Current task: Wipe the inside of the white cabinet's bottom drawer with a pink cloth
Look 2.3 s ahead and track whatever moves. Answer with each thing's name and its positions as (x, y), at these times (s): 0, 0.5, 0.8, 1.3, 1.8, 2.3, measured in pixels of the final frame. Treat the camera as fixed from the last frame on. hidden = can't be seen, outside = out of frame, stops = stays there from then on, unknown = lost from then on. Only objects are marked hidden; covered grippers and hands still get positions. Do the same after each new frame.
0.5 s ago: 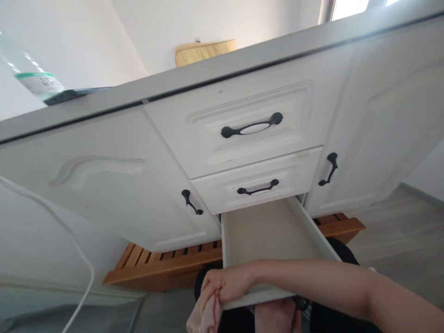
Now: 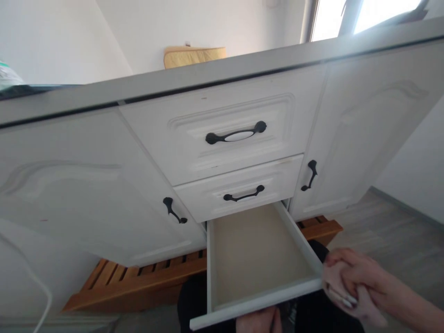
pink cloth: (272, 292) (333, 261) (324, 253) (286, 206) (203, 231) (256, 220)
white drawer with black handle: (254, 253) (254, 239) (249, 222) stops

